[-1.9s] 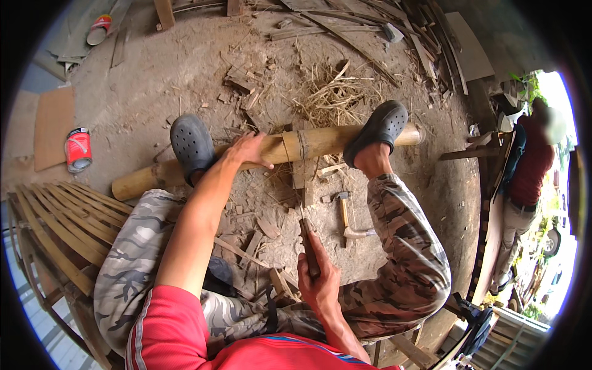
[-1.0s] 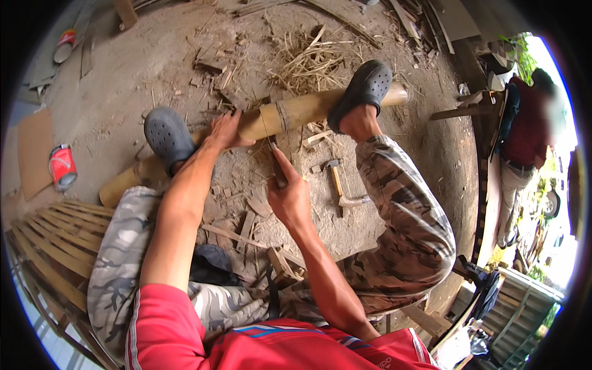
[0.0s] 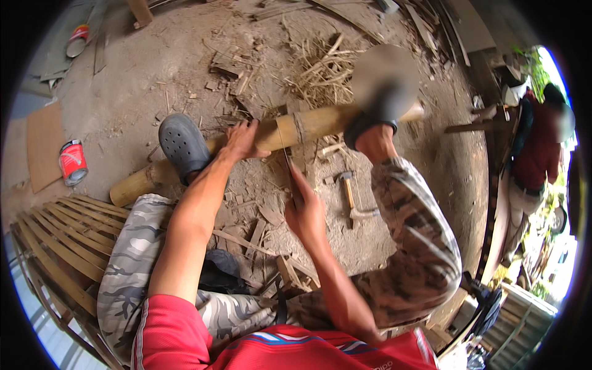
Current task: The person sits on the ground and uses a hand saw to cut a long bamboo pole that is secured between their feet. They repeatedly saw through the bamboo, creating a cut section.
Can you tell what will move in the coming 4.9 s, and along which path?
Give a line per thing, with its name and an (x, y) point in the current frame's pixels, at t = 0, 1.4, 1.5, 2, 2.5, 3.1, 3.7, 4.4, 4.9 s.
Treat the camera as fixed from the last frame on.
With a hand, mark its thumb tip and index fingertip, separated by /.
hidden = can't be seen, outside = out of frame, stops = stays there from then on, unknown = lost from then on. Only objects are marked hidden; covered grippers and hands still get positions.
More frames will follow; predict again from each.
hand saw with dark handle: (289, 165) (289, 180) (306, 201) (305, 198) (307, 208) (296, 183) (335, 234) (342, 214) (311, 198)
left hand: (266, 157)/(254, 118) (262, 150)/(250, 121) (265, 150)/(255, 115) (271, 152)/(258, 117) (269, 146)/(255, 117) (269, 149)/(254, 113) (277, 146)/(261, 114) (269, 153)/(260, 113) (269, 156)/(257, 116)
right hand: (293, 195)/(294, 167) (296, 220)/(295, 187) (308, 240)/(310, 205) (310, 244)/(315, 212) (312, 251)/(313, 219) (302, 224)/(306, 187) (342, 282)/(354, 254) (347, 275)/(362, 242) (315, 237)/(327, 211)

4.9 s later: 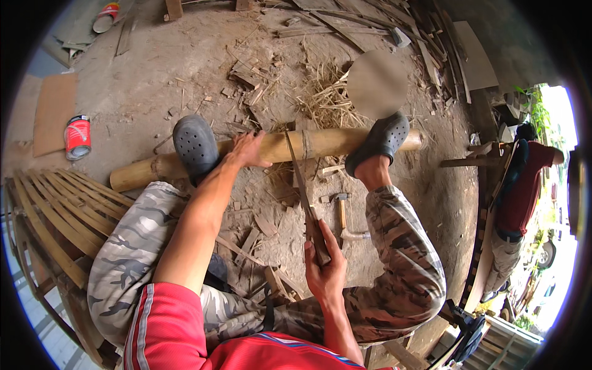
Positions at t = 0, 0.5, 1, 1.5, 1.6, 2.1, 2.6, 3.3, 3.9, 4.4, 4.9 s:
hand saw with dark handle: (308, 208) (293, 156) (306, 200) (302, 210) (303, 202) (291, 144) (292, 156) (292, 176) (289, 137) stops
right hand: (308, 245)/(322, 222) (292, 178)/(299, 158) (306, 236)/(315, 212) (298, 246)/(307, 223) (300, 241)/(309, 217) (292, 179)/(298, 157) (296, 198)/(303, 167) (290, 213)/(300, 184) (287, 166)/(296, 146) stops

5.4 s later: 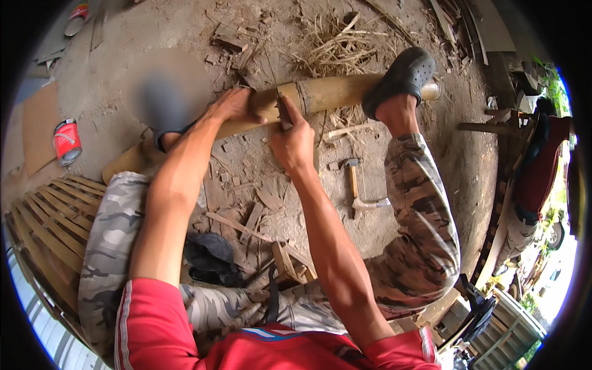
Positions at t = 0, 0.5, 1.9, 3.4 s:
hand saw with dark handle: (279, 95) (279, 104) (285, 115) (321, 213)
left hand: (261, 124)/(247, 103) (261, 130)/(248, 99) (259, 121)/(245, 101) (266, 119)/(249, 89)
right hand: (281, 132)/(285, 105) (288, 144)/(289, 116) (289, 150)/(298, 121) (328, 264)/(337, 232)

